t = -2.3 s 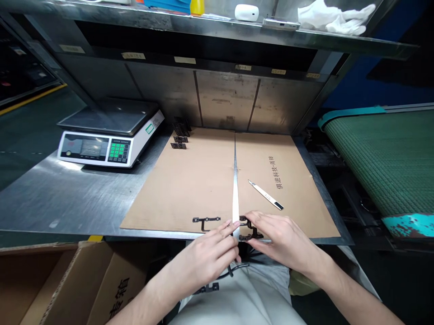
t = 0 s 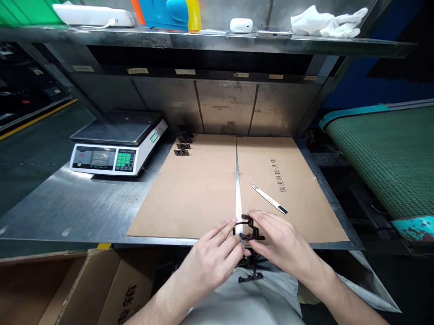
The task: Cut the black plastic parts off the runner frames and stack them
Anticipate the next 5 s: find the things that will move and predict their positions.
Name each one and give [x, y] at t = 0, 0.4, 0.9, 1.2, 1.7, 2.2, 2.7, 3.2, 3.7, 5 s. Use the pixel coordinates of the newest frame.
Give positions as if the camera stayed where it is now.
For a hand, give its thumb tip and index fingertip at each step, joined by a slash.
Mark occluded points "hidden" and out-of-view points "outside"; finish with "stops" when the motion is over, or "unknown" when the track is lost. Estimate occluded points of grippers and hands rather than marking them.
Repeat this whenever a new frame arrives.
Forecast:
black plastic runner frame: [241, 247] [240, 247] [238, 251] [237, 255] [242, 254] [224, 244] [233, 234] [236, 235] [232, 243] [223, 246]
stack of black plastic parts: [252, 228] [255, 230] [253, 234] [254, 238] [251, 235] [260, 234] [250, 249] [252, 252] [249, 260] [274, 247]
left hand: [245, 252]/[239, 252] [236, 245]/[243, 234] [232, 252]/[238, 253] [232, 258]/[236, 255] [240, 252]/[243, 246] [220, 234]/[224, 238] [234, 229]/[239, 231] [234, 232]/[242, 234] [228, 239]/[236, 243] [222, 244]/[225, 239]
right hand: [255, 239]/[246, 217] [257, 238]/[249, 219] [259, 241]/[250, 222] [260, 244]/[251, 225] [254, 241]/[245, 226] [263, 245]/[256, 221] [258, 259]/[243, 237] [261, 261]/[243, 241] [260, 271]/[240, 250] [273, 257]/[271, 231]

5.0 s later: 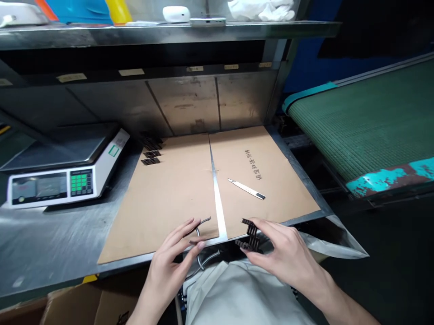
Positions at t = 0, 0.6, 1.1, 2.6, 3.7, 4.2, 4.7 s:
black plastic runner frame: [202, 248] [269, 255] hidden hidden hidden hidden hidden
stack of black plastic parts: [250, 236] [315, 235] [379, 291] [274, 238] [247, 203] hidden hidden
left hand: [201, 247]/[204, 241] [276, 254]/[277, 258] [330, 226]/[329, 233] [270, 262]/[248, 223] [244, 217]/[230, 203] unknown
right hand: [251, 245]/[245, 222] [304, 243]/[314, 221] [365, 289]/[371, 280] [291, 277]/[263, 218] [241, 216]/[253, 194] unknown

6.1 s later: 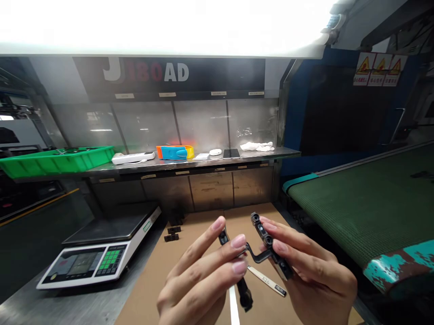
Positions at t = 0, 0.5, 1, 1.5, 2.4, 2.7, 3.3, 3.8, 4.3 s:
stack of black plastic parts: [252, 255] [250, 254] [252, 253] [249, 242] [258, 255] [258, 254] [206, 269] [179, 242] [157, 236]
left hand: [230, 266]/[240, 266] [231, 269]/[238, 266] [233, 264]/[241, 262] [242, 261]/[232, 234] [237, 268]/[249, 269] [232, 267]/[248, 270] [225, 274]/[218, 275] [172, 247]/[171, 246] [170, 241]/[167, 241]
right hand: [269, 257]/[274, 247] [269, 260]/[273, 249] [267, 252]/[270, 240] [264, 249]/[263, 230] [273, 260]/[276, 246] [275, 259]/[276, 246] [223, 267]/[221, 257] [192, 248]/[195, 241] [173, 236]/[176, 232]

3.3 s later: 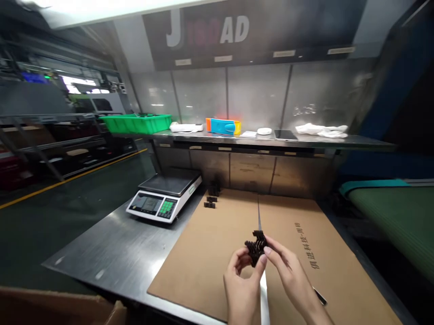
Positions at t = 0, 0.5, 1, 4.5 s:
stack of black plastic parts: [256, 247] [233, 212] [211, 202] [209, 197]
left hand: [262, 254]/[252, 250] [209, 210]/[208, 209] [206, 204]/[204, 204] [241, 294]/[248, 272]
right hand: [262, 247]/[257, 235] [226, 217]/[229, 212] [209, 201]/[211, 199] outside

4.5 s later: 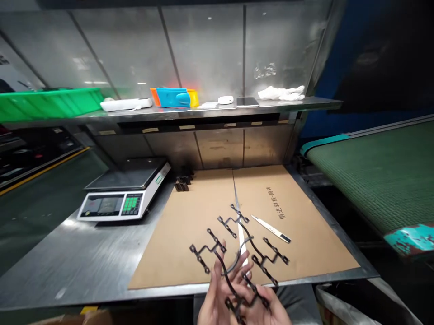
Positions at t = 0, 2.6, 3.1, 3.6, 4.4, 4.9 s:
black plastic runner frame: [237, 262] hidden hidden hidden [211, 186] [210, 183]
silver utility knife: [272, 229] [261, 191] [258, 192] [256, 192] [257, 198] [262, 196]
right hand: [258, 285]/[228, 295] [234, 180]/[251, 180] [232, 182]/[250, 180] [232, 180]/[251, 179] [233, 186]/[252, 184] [236, 177]/[240, 177]

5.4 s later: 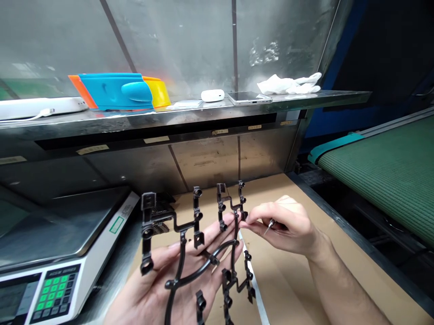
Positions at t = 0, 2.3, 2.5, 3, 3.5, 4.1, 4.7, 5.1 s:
black plastic runner frame: [207, 258] [205, 256] [208, 255] [237, 256] [210, 230] [212, 255] [213, 262] [210, 261]
silver utility knife: [271, 224] [277, 220] [278, 209] [260, 221] [292, 204] [268, 214] stops
left hand: [173, 242]/[215, 220] [181, 241]/[215, 217] [184, 237]/[222, 219] [230, 218]/[252, 214] [183, 216]/[221, 189] [168, 243]/[216, 202] [199, 238]/[232, 203] [156, 265]/[219, 202]
right hand: [246, 229]/[247, 224] [257, 223]/[278, 232] [256, 210]/[249, 211] [232, 225]/[227, 232] [289, 186]/[275, 197] [248, 226]/[275, 226] [252, 230]/[270, 227] [252, 229]/[268, 228]

